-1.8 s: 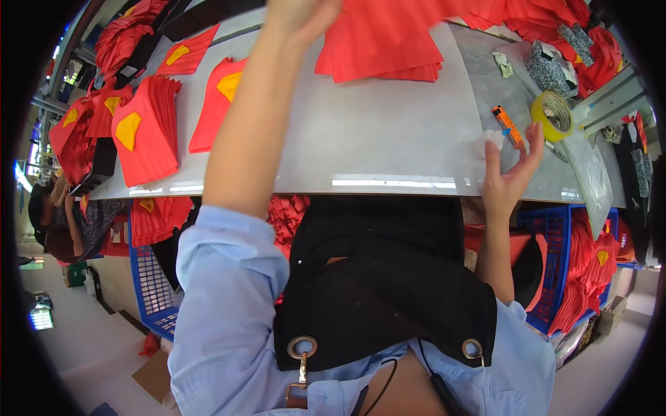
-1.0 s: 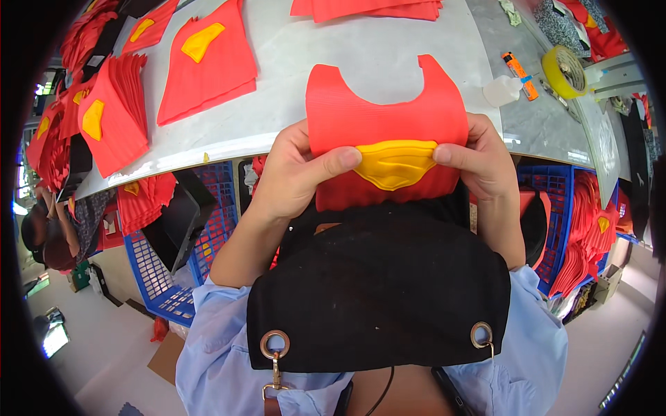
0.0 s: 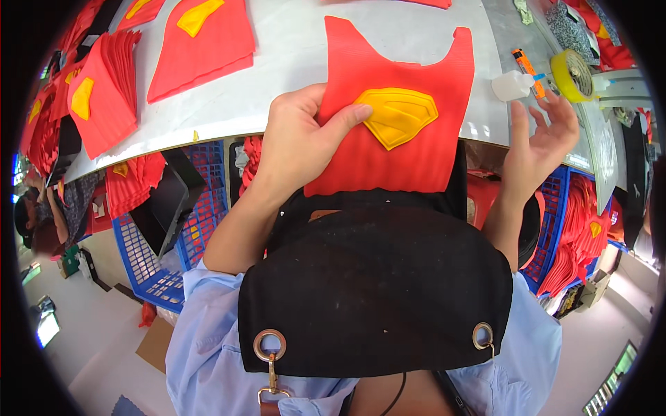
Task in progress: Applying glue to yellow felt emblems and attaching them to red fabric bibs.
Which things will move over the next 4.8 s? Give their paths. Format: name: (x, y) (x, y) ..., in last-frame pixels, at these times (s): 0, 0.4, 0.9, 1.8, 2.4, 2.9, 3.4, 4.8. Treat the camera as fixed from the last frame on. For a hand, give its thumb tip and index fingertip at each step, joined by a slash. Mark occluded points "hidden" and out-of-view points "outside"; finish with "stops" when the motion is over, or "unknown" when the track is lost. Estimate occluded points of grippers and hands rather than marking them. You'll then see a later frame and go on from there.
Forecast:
red bib with yellow emblem: (393, 119) (389, 120) (379, 127) (396, 119) (399, 116) (397, 120) (363, 102) (203, 25)
white glue bottle with blue nozzle: (512, 85) (498, 97) (427, 97) (489, 140) (514, 99) stops
left hand: (363, 110)/(356, 101) (372, 115)/(354, 99) (373, 115)/(356, 98) (368, 115)/(356, 98) (363, 114)/(352, 93) (356, 117)/(347, 97) (339, 96)/(314, 42) outside
right hand: (509, 103)/(553, 90) (495, 104)/(500, 72) (399, 90)/(396, 77) (486, 128)/(481, 113) (513, 106)/(549, 93) (431, 122)/(427, 88) (402, 93)/(400, 58) (420, 87)/(429, 40)

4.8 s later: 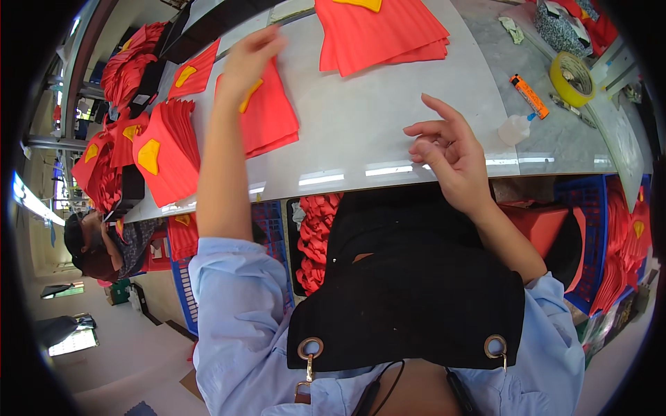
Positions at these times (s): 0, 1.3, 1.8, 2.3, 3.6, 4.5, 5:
red bib with yellow emblem: (377, 23) (377, 136) (409, 175) (405, 174) (404, 192) (394, 167) (394, 172)
left hand: (280, 42)/(265, 29) (288, 84)/(316, 58) (362, 191)/(372, 164) (373, 173)/(370, 141) (370, 216)/(378, 196) (372, 170)/(366, 151) (375, 180)/(368, 159)
right hand: (424, 144)/(425, 100) (476, 110)/(432, 105) (458, 168)/(437, 155) (437, 200)/(428, 183) (435, 196)/(423, 182) (438, 166)/(429, 136) (430, 181)/(424, 149)

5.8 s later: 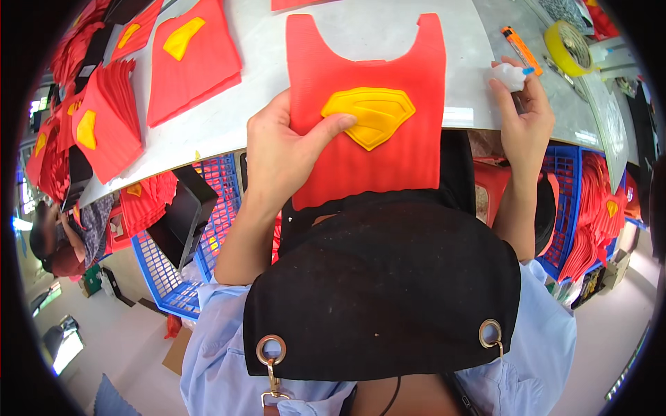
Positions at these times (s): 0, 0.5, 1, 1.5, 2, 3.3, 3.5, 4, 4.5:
red bib with yellow emblem: (366, 119) (366, 118) (364, 117) (366, 118) (366, 115) (367, 107) (371, 103) (257, 72) (177, 53)
white glue bottle with blue nozzle: (509, 77) (428, 99) (408, 97) (472, 126) (503, 72) (504, 86) stops
left hand: (349, 114)/(331, 95) (350, 113)/(333, 92) (348, 113)/(331, 91) (348, 114)/(332, 95) (344, 115)/(331, 94) (339, 110)/(332, 89) (342, 108)/(336, 85) (230, 72)/(222, 46) (158, 38)/(160, 34)
right hand: (499, 85)/(510, 60) (397, 113)/(392, 78) (372, 89)/(377, 73) (460, 114)/(456, 97) (499, 81)/(512, 61) (405, 100)/(400, 78) (408, 95)/(403, 78) (422, 78)/(414, 50) (424, 78)/(409, 54)

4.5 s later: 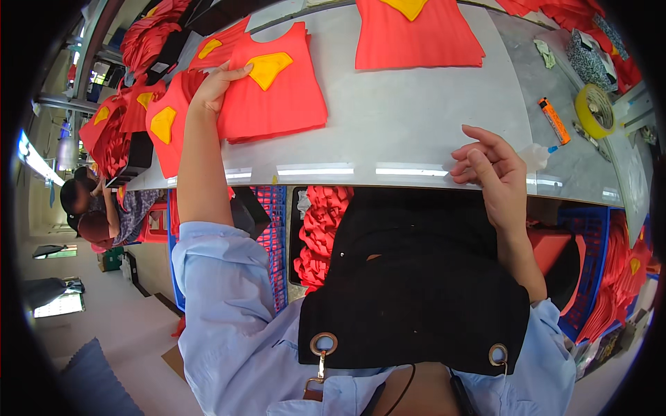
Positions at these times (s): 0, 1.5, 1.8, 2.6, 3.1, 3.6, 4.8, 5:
red bib with yellow emblem: (414, 26) (486, 31) (426, 155) (435, 184) (430, 179) (425, 177) (433, 178) (431, 179)
white glue bottle with blue nozzle: (534, 157) (534, 157) (534, 157) (534, 157) (534, 157) (534, 157) (466, 162) (453, 161)
left hand: (250, 64)/(248, 60) outside (401, 149)/(405, 121) (410, 187)/(415, 162) (418, 182)/(416, 168) (414, 178)/(407, 162) (419, 174)/(407, 159) (419, 173)/(408, 158)
right hand: (474, 150)/(465, 128) (470, 156)/(465, 130) (501, 164)/(477, 139) (471, 195)/(464, 182) (464, 176)/(463, 165) (459, 174)/(465, 156) (447, 161)/(443, 148) (430, 156)/(432, 145)

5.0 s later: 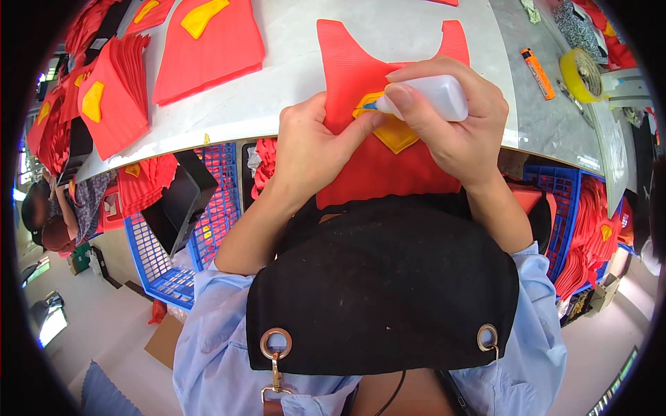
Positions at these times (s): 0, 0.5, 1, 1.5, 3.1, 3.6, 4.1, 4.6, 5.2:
red bib with yellow emblem: (391, 125) (394, 121) (395, 118) (393, 119) (203, 28) (203, 32) (209, 39) stops
red bib with yellow emblem: outside outside outside outside outside outside outside outside (386, 121)
white glue bottle with blue nozzle: (427, 100) (492, 126) (526, 110) (514, 91) stops
left hand: (379, 117)/(364, 99) (379, 118)/(364, 102) (377, 116)/(362, 98) (371, 121)/(360, 101) (178, 6)/(184, 4) (183, 11)/(179, 10) outside unknown
right hand: (396, 91)/(398, 78) (485, 113)/(479, 99) (519, 117)/(538, 93) (460, 121)/(476, 82) (421, 102)/(417, 54) (428, 101)/(413, 65) (440, 99)/(435, 79) (442, 101)/(436, 83) (447, 122)/(427, 87)

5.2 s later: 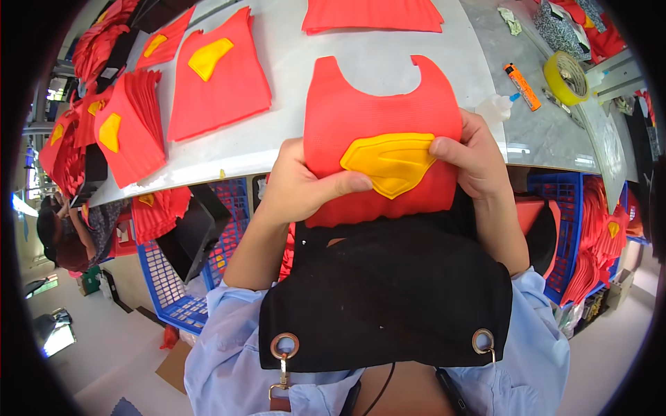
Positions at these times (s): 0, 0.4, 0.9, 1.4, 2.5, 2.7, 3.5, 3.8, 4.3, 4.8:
red bib with yellow emblem: (383, 151) (394, 155) (412, 167) (407, 174) (390, 147) (385, 147) (391, 148) (391, 147) (391, 149) (382, 148)
white glue bottle with blue nozzle: (494, 109) (494, 109) (494, 109) (494, 109) (494, 109) (494, 109) (494, 110) (467, 126) (429, 116) (485, 163)
left hand: (366, 177)/(368, 140) (366, 173)/(372, 144) (398, 191)/(381, 147) (389, 185)/(382, 162) (373, 150)/(364, 130) (372, 149)/(361, 129) (377, 145)/(363, 126) stops
right hand: (430, 149)/(414, 118) (441, 161)/(423, 136) (412, 212)/(407, 189) (406, 214)/(396, 193) (428, 128)/(439, 105) (381, 143)/(381, 120) (479, 121)/(499, 87) (452, 132)/(440, 100) (400, 110)/(399, 101) (476, 151)/(472, 136)

